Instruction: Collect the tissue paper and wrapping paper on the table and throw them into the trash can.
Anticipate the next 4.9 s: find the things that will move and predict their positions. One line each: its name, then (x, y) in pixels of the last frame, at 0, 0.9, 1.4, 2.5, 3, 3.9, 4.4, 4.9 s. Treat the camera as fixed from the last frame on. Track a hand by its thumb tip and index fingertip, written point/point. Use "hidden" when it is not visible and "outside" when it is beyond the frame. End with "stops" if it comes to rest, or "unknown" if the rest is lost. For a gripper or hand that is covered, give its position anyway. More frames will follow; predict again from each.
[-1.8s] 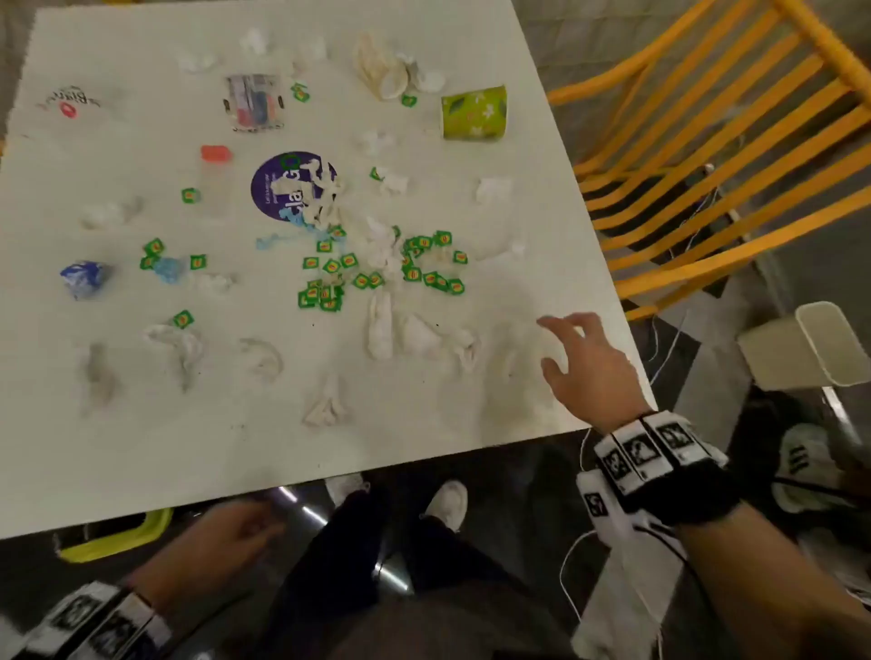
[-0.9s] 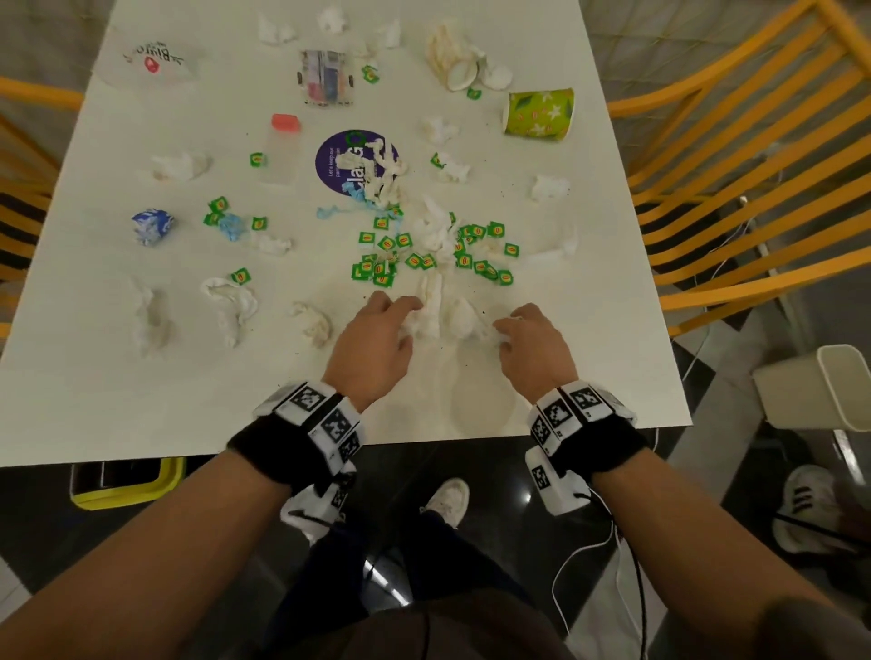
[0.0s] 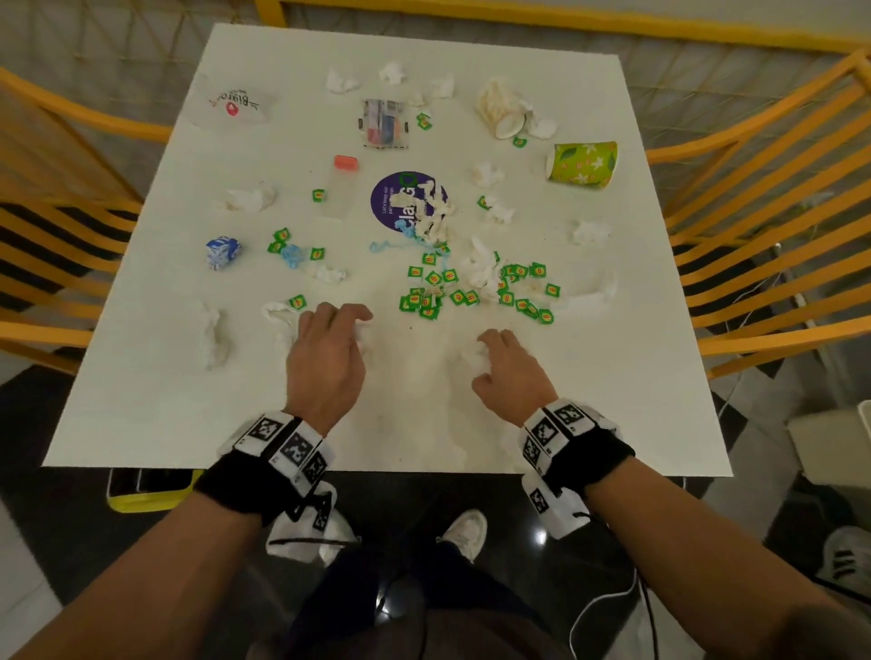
twisted white tissue: (280, 321) (295, 320) (318, 323) (29, 529) (155, 473) hidden hidden hidden
stained crumpled tissue: (362, 335) (215, 367) (195, 383) (7, 562) (37, 547) (89, 514) (122, 472) hidden
black swing lid of trash can: (150, 480) (150, 480) (150, 480) (150, 480) (150, 480) (156, 461) (145, 450) (152, 454)
left hand: (347, 342)/(367, 315) (214, 373)/(225, 371) (195, 381)/(193, 386) outside (26, 521)/(32, 523) (76, 490)/(82, 492) (109, 457)/(113, 461) (144, 456)/(138, 458)
right hand: (481, 373)/(480, 342) (275, 337)/(289, 305) (305, 324)/(296, 315) outside (137, 453)/(132, 456) (171, 447)/(193, 433) (185, 469)/(177, 468) (215, 476)/(209, 475)

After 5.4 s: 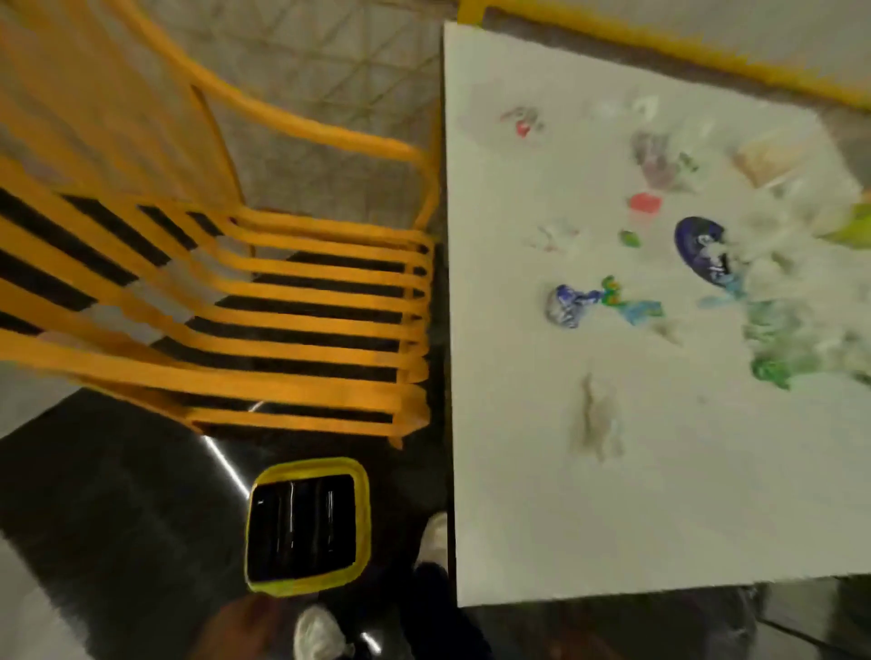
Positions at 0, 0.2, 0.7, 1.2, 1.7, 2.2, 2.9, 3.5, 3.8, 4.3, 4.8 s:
crumpled blue and white wrapper: (568, 305) (568, 305) (568, 305) (574, 301) (539, 294) (544, 244) (584, 295) (595, 323) (616, 361) (621, 368) (521, 425)
long crumpled tissue: (600, 416) (600, 416) hidden hidden hidden hidden hidden hidden hidden hidden (560, 503)
crumpled white tissue: (555, 237) (555, 237) (555, 237) (555, 237) (555, 237) (567, 229) (605, 282) (629, 333) (641, 361) (650, 365) hidden
light blue wrapper scrap: (637, 312) (637, 312) (637, 312) (637, 312) (645, 317) (774, 317) (821, 350) hidden hidden hidden hidden
bunch of green candy wrappers: (773, 351) (773, 351) (773, 351) (773, 351) (773, 351) (773, 351) (768, 355) (743, 373) (754, 376) (704, 403) (687, 453)

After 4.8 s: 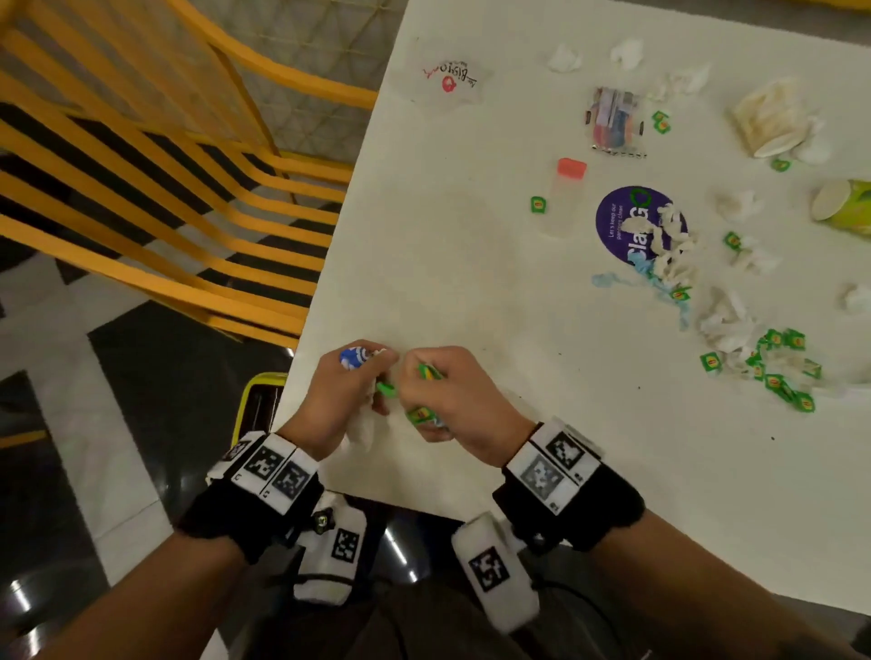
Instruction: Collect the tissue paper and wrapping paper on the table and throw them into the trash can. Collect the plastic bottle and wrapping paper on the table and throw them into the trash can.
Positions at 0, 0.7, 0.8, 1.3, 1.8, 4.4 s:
crumpled blue and white wrapper: (355, 357) (88, 404) (111, 414) (185, 460) (190, 449) hidden
long crumpled tissue: (363, 422) (109, 443) (129, 451) (198, 488) (206, 477) hidden
bunch of green candy wrappers: (419, 392) (155, 413) (190, 409) (303, 426) hidden hidden
black swing lid of trash can: hidden (199, 412) (199, 412) (271, 420) (263, 416) (258, 400)
left hand: (391, 353)/(397, 355) (126, 395)/(119, 404) (146, 407)/(141, 415) (210, 456)/(205, 457) (212, 439)/(218, 442) unknown
right hand: (400, 398)/(428, 399) (159, 415)/(155, 415) (203, 414)/(197, 412) (291, 405)/(305, 410) (292, 411)/(298, 417) unknown

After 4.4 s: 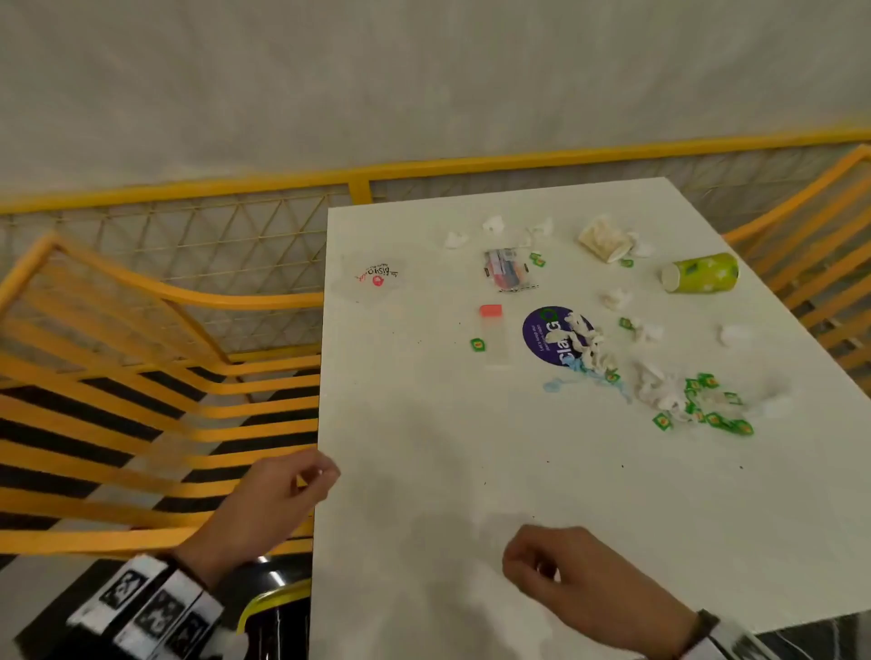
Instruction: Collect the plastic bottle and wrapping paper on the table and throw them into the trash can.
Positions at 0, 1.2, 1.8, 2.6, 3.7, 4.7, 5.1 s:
clear plastic bottle with red cap: (494, 335) (476, 339) (487, 339) (449, 365) (425, 385) stops
clear printed plastic wrapper: (376, 276) (406, 310) (445, 355) hidden hidden hidden hidden
shredded white and blue paper: (585, 347) (585, 347) (585, 347) (576, 335) (498, 355) (496, 354) (504, 350)
small green candy wrapper: (478, 344) (478, 344) (478, 344) (478, 344) (478, 344) (487, 354) (502, 352)

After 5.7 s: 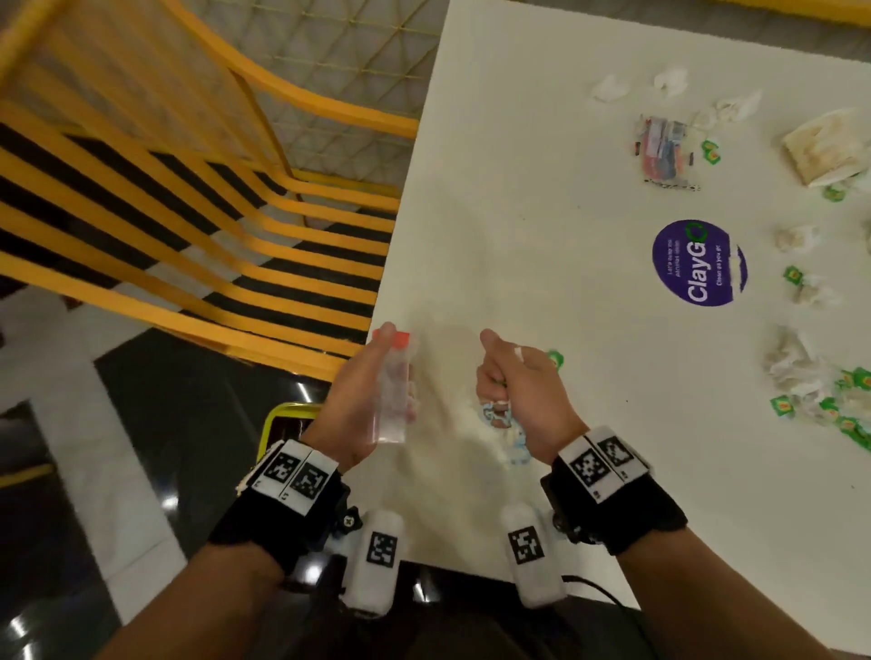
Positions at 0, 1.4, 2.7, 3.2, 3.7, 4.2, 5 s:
clear plastic bottle with red cap: (393, 388) (194, 485) hidden hidden hidden hidden hidden
shredded white and blue paper: (501, 411) (303, 461) hidden hidden hidden hidden hidden
left hand: (398, 325)/(417, 349) (187, 450)/(210, 460) (291, 436)/(286, 429) unknown
right hand: (485, 332)/(512, 376) (319, 440)/(327, 441) (349, 468)/(340, 463) unknown

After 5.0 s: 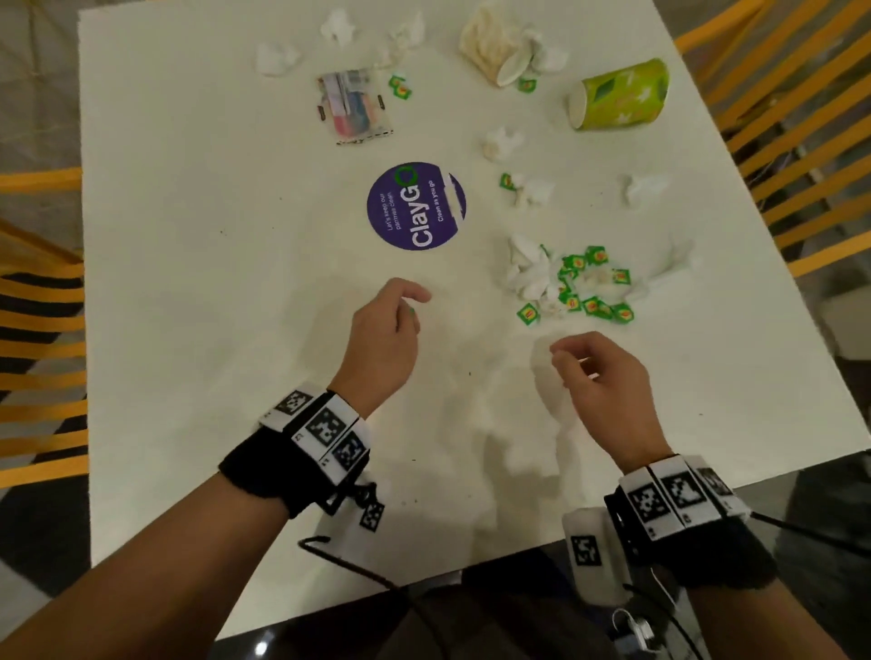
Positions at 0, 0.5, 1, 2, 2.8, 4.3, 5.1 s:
bunch of green candy wrappers: (589, 286) (589, 286) (579, 292) (571, 276) (488, 271) (79, 536) (38, 630)
large crumpled white tissue: (532, 269) hidden hidden (551, 280) hidden hidden outside
white tissue strip: (667, 269) (667, 269) (602, 288) (597, 255) (602, 210) (112, 526) (104, 546)
left hand: (402, 303)/(426, 297) (582, 298)/(542, 274) (549, 279)/(535, 285) (590, 289)/(564, 261) (518, 253)/(501, 256) (108, 553)/(85, 547) (44, 618)/(42, 624)
right hand: (559, 353)/(550, 355) (627, 292)/(672, 246) (621, 285)/(615, 278) (591, 267)/(589, 274) (605, 222)/(587, 222) (115, 548)/(75, 558) (115, 544)/(100, 566)

